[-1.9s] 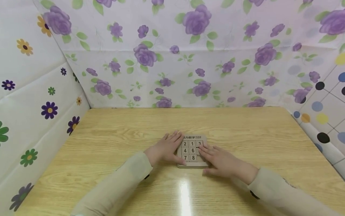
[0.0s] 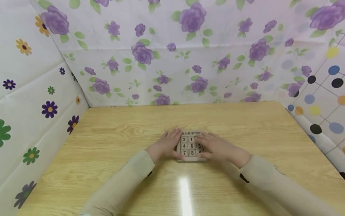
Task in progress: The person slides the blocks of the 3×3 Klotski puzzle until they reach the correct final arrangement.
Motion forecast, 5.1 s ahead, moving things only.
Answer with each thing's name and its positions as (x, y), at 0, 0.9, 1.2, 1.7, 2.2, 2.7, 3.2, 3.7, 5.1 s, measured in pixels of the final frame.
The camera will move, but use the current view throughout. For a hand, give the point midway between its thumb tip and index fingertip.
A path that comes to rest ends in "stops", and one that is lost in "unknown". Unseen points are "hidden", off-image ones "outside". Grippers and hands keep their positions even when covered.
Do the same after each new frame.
wooden number 1 tile: (191, 139) (198, 139) hidden hidden hidden (199, 139) stops
wooden number 2 tile: (184, 139) (184, 139) (184, 139) (184, 140) (191, 139) stops
wooden number 4 tile: (184, 146) (184, 146) (184, 146) (184, 146) (184, 146) (184, 146) (184, 140) stops
wooden number 6 tile: (192, 146) (192, 146) (192, 146) (192, 146) (192, 146) (192, 146) (191, 146) (191, 146) (184, 146)
right hand: (193, 146) (195, 146) (188, 146) (180, 148) (188, 148) (182, 156) (181, 149) (185, 151) (189, 153)

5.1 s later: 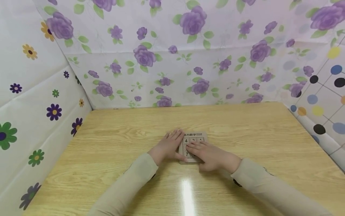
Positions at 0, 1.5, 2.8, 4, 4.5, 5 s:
wooden number 3 tile: hidden hidden (201, 146) (203, 153) stops
wooden number 8 tile: hidden (194, 147) (194, 147) (194, 147) (194, 147) (201, 147)
right hand: (191, 155) (197, 152) (200, 158) (201, 158) (192, 154) (201, 153)

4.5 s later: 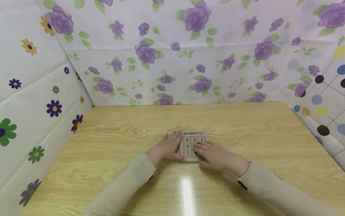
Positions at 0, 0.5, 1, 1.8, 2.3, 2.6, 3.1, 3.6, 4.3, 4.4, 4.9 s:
wooden number 5 tile: (195, 154) (195, 154) (195, 154) (195, 147) stops
wooden number 6 tile: (188, 146) (188, 146) (188, 146) (188, 146) (188, 146) (188, 146) (188, 146) (187, 147) (188, 154) stops
wooden number 7 tile: (188, 154) (188, 154) (188, 154) (188, 154) (189, 154) (194, 153) (196, 153) hidden hidden hidden hidden
wooden number 8 tile: (196, 146) (203, 146) (203, 146) (203, 146) (203, 146) (203, 146) (203, 146) (203, 146) (203, 146) (203, 146) hidden
right hand: (193, 154) (202, 153) (200, 159) (196, 154) (190, 160) (194, 161) (198, 160) (188, 154) (191, 162) (192, 160) (193, 157)

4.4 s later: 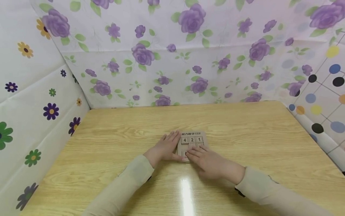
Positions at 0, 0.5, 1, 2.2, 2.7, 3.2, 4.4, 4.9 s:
wooden number 2 tile: (192, 140) (192, 140) (192, 140) (192, 140) (192, 140) (192, 140) (199, 140) hidden
wooden number 5 tile: (192, 146) (191, 147) (185, 147) stops
wooden number 8 tile: (200, 146) hidden hidden (193, 146) stops
right hand: (190, 160) (190, 157) (187, 156) (193, 153) (199, 145) (200, 153) (200, 145) (194, 145)

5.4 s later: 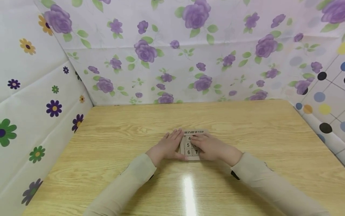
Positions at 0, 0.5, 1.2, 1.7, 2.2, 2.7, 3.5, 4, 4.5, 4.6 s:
wooden number 8 tile: (195, 146) (195, 146) hidden hidden (195, 145) (190, 145) stops
right hand: (193, 145) (199, 145) (188, 149) (188, 145) (195, 149) (192, 151) (192, 151) (205, 152) (200, 152) (198, 152)

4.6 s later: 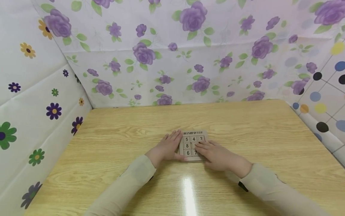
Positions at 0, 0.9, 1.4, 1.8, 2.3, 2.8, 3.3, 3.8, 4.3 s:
wooden number 2 tile: (201, 139) (201, 139) (201, 139) (201, 140) (202, 146) stops
right hand: (197, 152) (204, 145) (202, 145) (202, 146) (203, 149) (200, 144) (194, 142) (197, 142) (198, 142)

